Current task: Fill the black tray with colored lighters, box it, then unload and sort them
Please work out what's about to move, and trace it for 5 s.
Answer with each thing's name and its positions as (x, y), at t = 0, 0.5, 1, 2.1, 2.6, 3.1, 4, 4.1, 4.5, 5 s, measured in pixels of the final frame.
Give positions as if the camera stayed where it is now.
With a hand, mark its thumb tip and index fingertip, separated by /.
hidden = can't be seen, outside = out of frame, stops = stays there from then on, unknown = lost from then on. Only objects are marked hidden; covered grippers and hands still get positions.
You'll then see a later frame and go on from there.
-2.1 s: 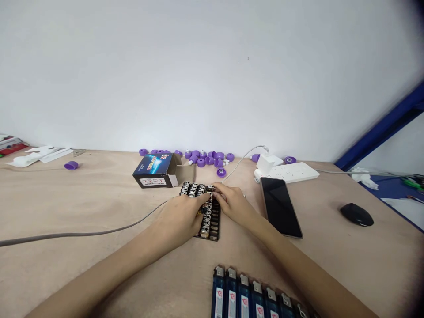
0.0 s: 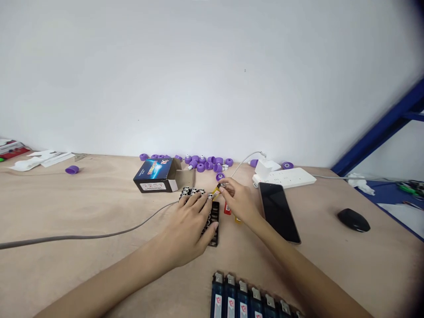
blue lighter: (217, 297) (217, 297) (217, 297) (217, 297) (217, 297) (207, 301) (178, 313) (177, 313) (158, 300) (158, 300)
blue lighter: (230, 299) (230, 299) (230, 299) (230, 299) (230, 299) outside (191, 306) (191, 306) (174, 316) (174, 316)
blue lighter: (243, 301) (243, 301) (243, 301) (243, 301) (243, 301) (226, 313) (202, 304) (202, 303) (182, 315) (182, 315)
blue lighter: (257, 305) (257, 305) (257, 305) (257, 305) (257, 305) (239, 316) (214, 302) (214, 301) (192, 314) (192, 314)
blue lighter: (271, 307) (271, 307) (271, 307) (271, 307) (271, 307) outside (225, 306) (225, 305) outside outside
blue lighter: (285, 310) (285, 310) (285, 310) (285, 310) (285, 310) outside (241, 302) (241, 302) (240, 302) (235, 306)
blue lighter: outside outside outside outside outside outside (252, 313) (251, 310) (252, 310) outside
left hand: (216, 222)/(215, 200) (217, 223)/(214, 200) (216, 225)/(213, 201) (219, 298)/(221, 217) outside/(215, 270) outside/(239, 269) outside/(215, 274) outside/(215, 275) outside/(217, 274) outside/(232, 294)
right hand: (221, 187)/(217, 184) (217, 192)/(210, 186) (215, 198)/(205, 191) (230, 240)/(233, 178) outside/(277, 299) outside/(253, 290) outside/(234, 262) outside/(240, 263) outside/(229, 265) outside/(218, 287)

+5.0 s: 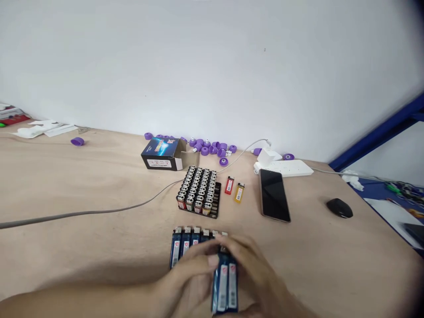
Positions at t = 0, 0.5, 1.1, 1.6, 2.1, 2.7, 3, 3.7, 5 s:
blue lighter: (221, 261) (221, 261) (221, 244) (201, 261) (199, 259) hidden hidden hidden (196, 238)
blue lighter: (230, 262) (225, 265) (234, 247) (215, 259) (237, 215) (218, 208) stops
blue lighter: (222, 284) (191, 251) (197, 254) hidden hidden hidden hidden hidden hidden
blue lighter: (233, 284) (204, 247) (211, 252) hidden hidden hidden hidden hidden hidden
left hand: (217, 262)/(232, 250) (202, 222)/(215, 226) (200, 215)/(224, 231) (227, 252)/(221, 242) (230, 258)/(222, 252) (229, 233)/(217, 234) (210, 220)/(215, 217) (182, 235)/(209, 200) (234, 264)/(232, 268)
right hand: (217, 306)/(222, 243) (217, 280)/(215, 227) (222, 264)/(233, 210) (217, 272)/(219, 214) (242, 203)/(239, 208) (217, 201)/(217, 198) (220, 201)/(218, 192) (225, 199)/(223, 193) (209, 241)/(212, 235)

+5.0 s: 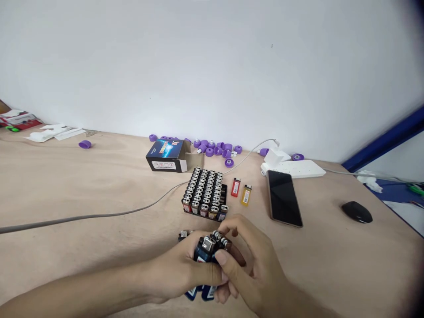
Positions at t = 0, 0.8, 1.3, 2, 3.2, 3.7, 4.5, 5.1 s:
blue lighter: (205, 250) (199, 251) hidden hidden (202, 267) (222, 251) (221, 253) (247, 210)
blue lighter: hidden (210, 256) hidden hidden hidden (205, 266) (206, 265) (206, 261)
blue lighter: hidden (223, 249) (242, 197) (229, 204) (226, 207) hidden hidden hidden
left hand: (246, 277)/(243, 280) (235, 242)/(240, 242) (218, 235)/(229, 223) (217, 232)/(233, 224) (225, 268)/(232, 266) (221, 273)/(225, 264) (222, 283)/(231, 268) (232, 271)/(240, 262)
right hand: (218, 249)/(219, 242) (222, 233)/(219, 230) (246, 188)/(247, 185) (230, 208)/(226, 199) (250, 239)/(237, 235) (217, 239)/(217, 243) (217, 246)/(208, 237) (252, 197)/(248, 197)

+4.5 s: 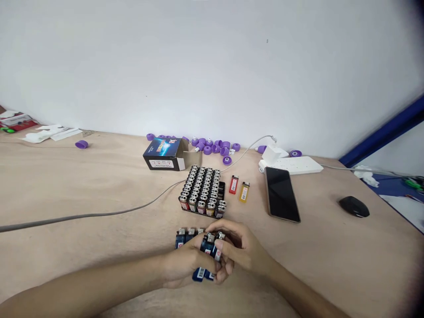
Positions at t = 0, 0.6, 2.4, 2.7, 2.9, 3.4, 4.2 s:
blue lighter: (219, 248) (244, 206) hidden hidden hidden hidden hidden
blue lighter: (203, 261) (203, 257) (203, 244) (206, 246) (246, 186) (232, 192) (225, 194)
left hand: (219, 278)/(228, 263) (229, 266)/(238, 257) (221, 267)/(228, 222) (222, 273)/(233, 225) (211, 238)/(224, 201) (213, 232)/(233, 206) (210, 230)/(230, 205)
right hand: (214, 242)/(205, 233) (249, 193)/(245, 193) (236, 231)/(229, 228) (217, 241)/(213, 238) (259, 180)/(259, 181) (235, 186)/(235, 183) (233, 200)/(222, 187)

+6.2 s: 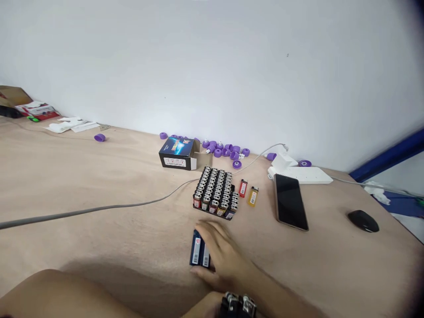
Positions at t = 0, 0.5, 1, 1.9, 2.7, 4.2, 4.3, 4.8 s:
blue lighter: (196, 249) (260, 259) (224, 262) hidden hidden hidden hidden (242, 245)
blue lighter: (206, 255) (268, 265) (235, 262) (261, 218) (240, 186) hidden hidden hidden
blue lighter: hidden (218, 265) hidden hidden hidden hidden hidden (220, 246)
blue lighter: hidden (229, 263) hidden hidden hidden hidden hidden (227, 248)
right hand: (194, 271)/(193, 226) (255, 279)/(267, 233) (233, 286)/(237, 229) (267, 209)/(262, 213) (237, 188)/(243, 187) (240, 249)/(238, 242) (236, 245)/(234, 244) (242, 233)/(242, 246)

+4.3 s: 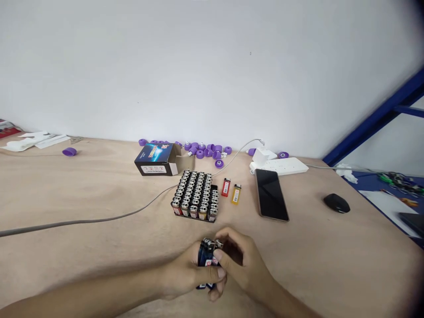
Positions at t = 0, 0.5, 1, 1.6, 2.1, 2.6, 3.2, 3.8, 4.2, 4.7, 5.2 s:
blue lighter: hidden (221, 248) (238, 206) (221, 185) (219, 188) (217, 187) hidden hidden hidden hidden hidden
blue lighter: hidden (203, 251) (205, 261) (209, 266) (204, 252) (202, 250) (197, 243) (204, 241) (205, 249) stops
blue lighter: hidden (210, 252) (212, 263) (216, 271) (212, 254) (212, 252) (208, 240) (231, 217) (231, 190) (219, 182) (218, 184)
left hand: (231, 273)/(222, 277) (234, 276)/(238, 272) (232, 275)/(231, 272) (240, 285)/(233, 287) (230, 261)/(223, 264) (228, 261)/(222, 265) (212, 255)/(222, 247) (222, 243)/(230, 257) (221, 252)/(224, 278) (216, 258)/(228, 265) (216, 255)/(228, 264)
right hand: (215, 249)/(215, 248) (220, 236)/(223, 248) (242, 194)/(239, 203) (221, 184)/(220, 188) (221, 190)/(214, 182) (220, 190)/(210, 182) (231, 203)/(224, 198) (237, 204)/(233, 209) (237, 183)/(235, 182) (221, 183)/(218, 177) (222, 187)/(214, 178)

